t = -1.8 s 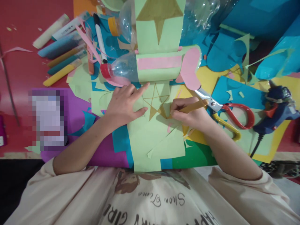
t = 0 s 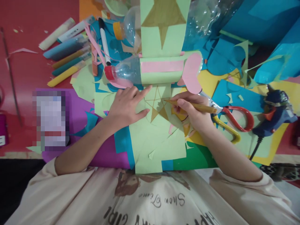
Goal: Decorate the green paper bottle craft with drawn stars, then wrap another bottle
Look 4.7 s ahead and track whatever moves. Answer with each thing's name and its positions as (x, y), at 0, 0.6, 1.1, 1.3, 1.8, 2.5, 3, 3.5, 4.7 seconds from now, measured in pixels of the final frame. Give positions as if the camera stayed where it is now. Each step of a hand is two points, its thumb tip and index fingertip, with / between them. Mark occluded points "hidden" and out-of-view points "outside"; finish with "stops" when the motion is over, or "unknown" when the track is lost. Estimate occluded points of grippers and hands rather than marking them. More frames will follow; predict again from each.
gold marker pen: (191, 106) (178, 107) (177, 110) (177, 110) (178, 106) (181, 106) (178, 107) (181, 109) (182, 109)
right hand: (173, 100)/(171, 102) (165, 105)/(164, 105) (163, 108)/(165, 112) (164, 108)/(166, 112) (165, 105)/(165, 106) (167, 104)/(168, 107) (166, 105)/(167, 108) (166, 107)/(169, 112) (168, 107)/(170, 112)

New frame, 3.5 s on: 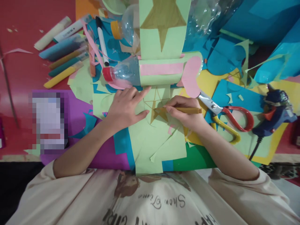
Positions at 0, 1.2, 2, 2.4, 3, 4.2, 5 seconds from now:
right hand: (165, 108)/(168, 113) (168, 108)/(170, 113) (166, 109)/(169, 114) (169, 103)/(169, 107) (168, 108)/(172, 115) (167, 109)/(169, 114) (166, 110)/(168, 115)

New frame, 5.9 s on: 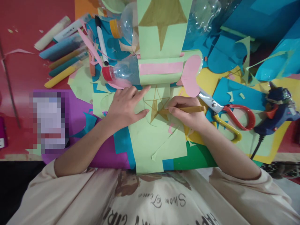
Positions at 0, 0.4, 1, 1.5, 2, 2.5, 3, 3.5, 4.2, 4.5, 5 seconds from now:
gold marker pen: (183, 110) (183, 110) (183, 109) (182, 105) (185, 106) (182, 105) (184, 106) (183, 107) (185, 111) (182, 117) (185, 113)
right hand: (169, 109)/(171, 114) (169, 109)/(171, 115) (170, 107)/(172, 114) (169, 102)/(169, 105) (170, 102)/(172, 107) (169, 102)/(170, 107) (172, 104)/(174, 111) (170, 105)/(172, 111) (167, 109)/(165, 109) (166, 116)/(167, 118) (169, 109)/(171, 111)

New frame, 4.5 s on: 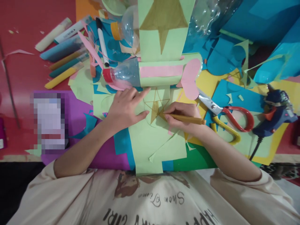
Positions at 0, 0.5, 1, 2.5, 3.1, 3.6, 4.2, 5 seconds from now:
gold marker pen: (182, 118) (185, 114) (184, 114) (183, 115) (185, 111) (182, 116) (183, 113) (183, 111)
right hand: (166, 117)/(167, 119) (169, 110)/(171, 113) (168, 112)/(171, 114) (167, 112)/(168, 116) (168, 107)/(170, 111) (165, 113)/(166, 116) (167, 108)/(169, 110) (167, 106)/(168, 109)

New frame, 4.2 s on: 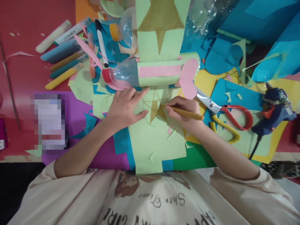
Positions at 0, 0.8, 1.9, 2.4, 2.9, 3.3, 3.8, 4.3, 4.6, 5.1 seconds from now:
gold marker pen: (182, 112) (182, 110) (180, 111) (180, 109) (179, 111) (181, 109) (184, 110) (187, 107) (183, 107) (180, 109)
right hand: (166, 107)/(168, 110) (165, 106)/(167, 108) (163, 108)/(165, 110) (165, 106)/(164, 106) (163, 108)/(164, 110) (165, 106)/(166, 107) (169, 107)/(171, 112) (168, 102)/(170, 103) (165, 105)/(167, 105) (165, 106)/(167, 108)

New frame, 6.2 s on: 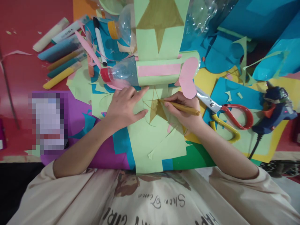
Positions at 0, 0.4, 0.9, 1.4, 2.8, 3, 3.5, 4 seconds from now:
gold marker pen: (179, 107) (178, 107) (185, 106) (184, 105) (178, 100) stops
right hand: (165, 105)/(165, 105) (164, 105)/(164, 105) (167, 104)/(170, 107) (167, 101)/(168, 100) (164, 97)/(165, 95) (164, 98)/(164, 96) stops

